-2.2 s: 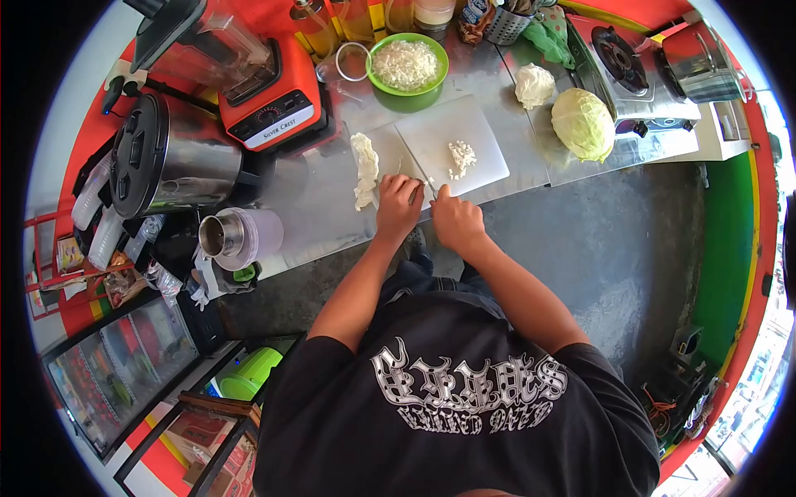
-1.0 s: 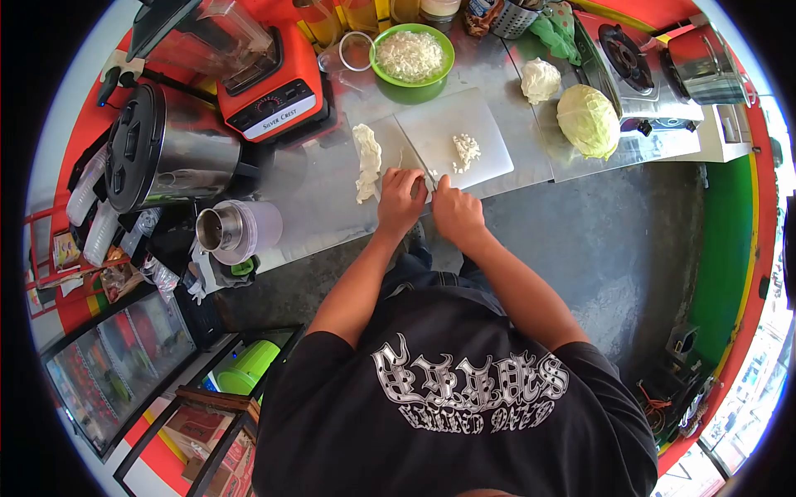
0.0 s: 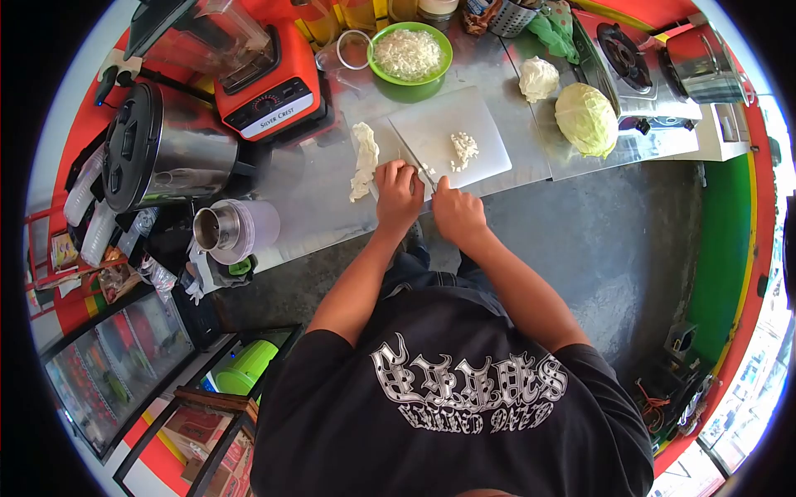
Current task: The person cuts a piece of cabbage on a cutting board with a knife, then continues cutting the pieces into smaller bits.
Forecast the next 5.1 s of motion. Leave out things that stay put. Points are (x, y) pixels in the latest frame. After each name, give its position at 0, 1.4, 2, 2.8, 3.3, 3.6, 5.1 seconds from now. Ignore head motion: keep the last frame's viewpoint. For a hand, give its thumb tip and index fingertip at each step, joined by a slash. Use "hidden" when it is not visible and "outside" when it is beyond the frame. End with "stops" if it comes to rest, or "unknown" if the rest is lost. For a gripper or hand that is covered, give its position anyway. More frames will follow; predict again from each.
kitchen knife with black handle: (417, 160) (461, 166) (466, 160) (431, 157) (428, 156) (425, 155) (418, 152)
thin cabbage sliver: hidden (408, 154) (422, 161) hidden hidden hidden hidden
left hand: (417, 176)/(414, 169) (398, 169)/(397, 168) (413, 171)/(417, 160) (412, 178)/(422, 164) (413, 178)/(423, 165) (411, 179)/(421, 166) (412, 179)/(417, 169)
right hand: (434, 196)/(448, 192) (482, 198)/(492, 193) (482, 194)/(492, 190) (444, 196)/(458, 192) (446, 198)/(455, 193) (447, 194)/(452, 189) (439, 187)/(446, 186)

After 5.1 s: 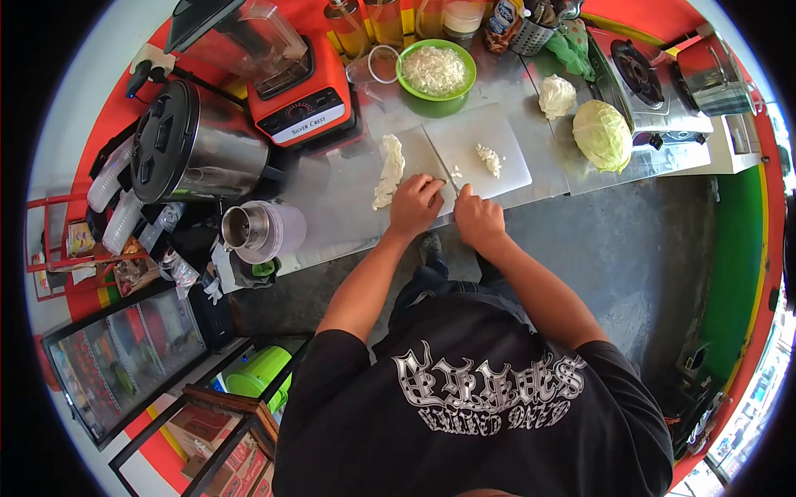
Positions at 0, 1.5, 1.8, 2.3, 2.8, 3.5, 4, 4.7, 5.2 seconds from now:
left hand: (438, 190)/(443, 181) (439, 190)/(436, 183) (439, 188)/(437, 183) (436, 187)/(435, 182) (436, 187)/(435, 181) (433, 189)/(432, 184) stops
right hand: (462, 199)/(469, 198) (460, 209)/(465, 203) (460, 210)/(465, 204) (450, 205)/(463, 201) (450, 204)/(461, 199) (450, 211)/(460, 208) (449, 206)/(455, 202) (453, 202)/(467, 200) (446, 209)/(461, 206)

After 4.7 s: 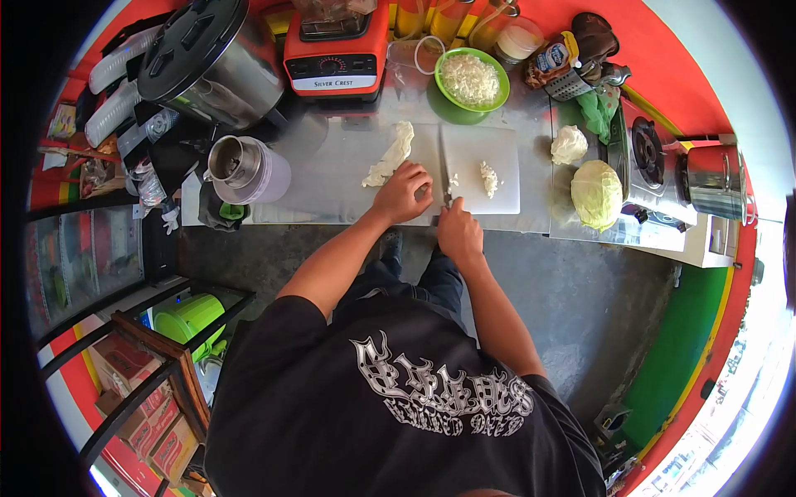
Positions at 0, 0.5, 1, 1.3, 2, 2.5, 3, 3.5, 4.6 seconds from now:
kitchen knife with black handle: (445, 173) (435, 173) (432, 170) (430, 172) (430, 171) (428, 171) (427, 168) (428, 180) (497, 184)
left hand: (427, 188)/(426, 183) (426, 187)/(425, 182) (429, 187)/(427, 180) (428, 186)/(427, 181) (428, 185)/(427, 179) (427, 185)/(427, 180) (430, 186)/(427, 181) (411, 191)/(413, 185) (428, 215)/(416, 210)
right hand: (444, 207)/(457, 209) (436, 211)/(450, 213) (434, 205)/(447, 205) (434, 207)/(444, 208) (435, 210)/(445, 210) (430, 208)/(444, 208) (431, 203)/(446, 203) (439, 216)/(452, 213) (517, 215)/(521, 206)

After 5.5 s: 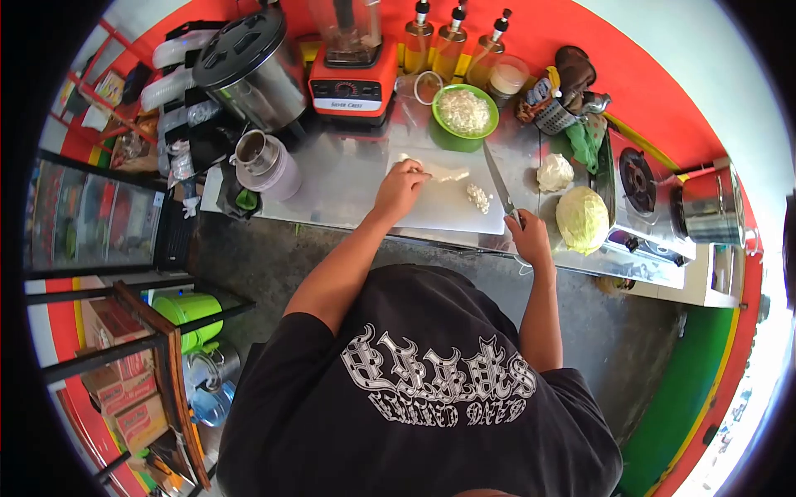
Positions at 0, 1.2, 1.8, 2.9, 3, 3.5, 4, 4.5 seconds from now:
kitchen knife with black handle: (502, 189) (460, 201) (455, 200) (449, 188) (450, 192) (442, 169) (452, 198) (451, 199)
large pale cabbage leaf piece: (434, 170) (444, 200) stops
left hand: (420, 179)/(428, 174) (441, 202)/(438, 186) (439, 201)/(436, 191) stops
right hand: (508, 216)/(514, 218) (474, 229)/(484, 231) (471, 232)/(477, 232) (465, 221)/(470, 215) (472, 225)/(475, 220) (464, 196)/(462, 192) (473, 230)/(478, 225) (470, 234)/(475, 230)

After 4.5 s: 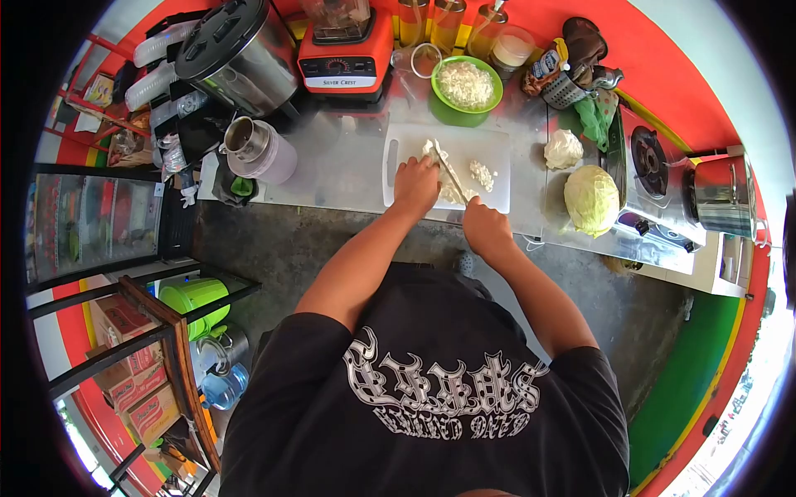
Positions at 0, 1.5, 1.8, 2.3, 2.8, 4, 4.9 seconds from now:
kitchen knife with black handle: (453, 178) (447, 175) (468, 168) (510, 169) (536, 187) (461, 178) (453, 166)
large pale cabbage leaf piece: (444, 176) (415, 173) (382, 163) stops
narrow pale cabbage strip: hidden (463, 183) (465, 186) (465, 186) (466, 186) (408, 182) hidden
left hand: (435, 181)/(435, 168) (417, 182)/(412, 162) (378, 172)/(378, 150) (433, 159)/(447, 147) (450, 175)/(459, 170) (446, 174)/(448, 170) (450, 172)/(449, 167)
right hand: (473, 214)/(478, 209) (461, 209)/(474, 204) (479, 202)/(491, 201) (514, 201)/(520, 209) (537, 218)/(540, 229) (478, 211)/(484, 206) (462, 200)/(474, 198)

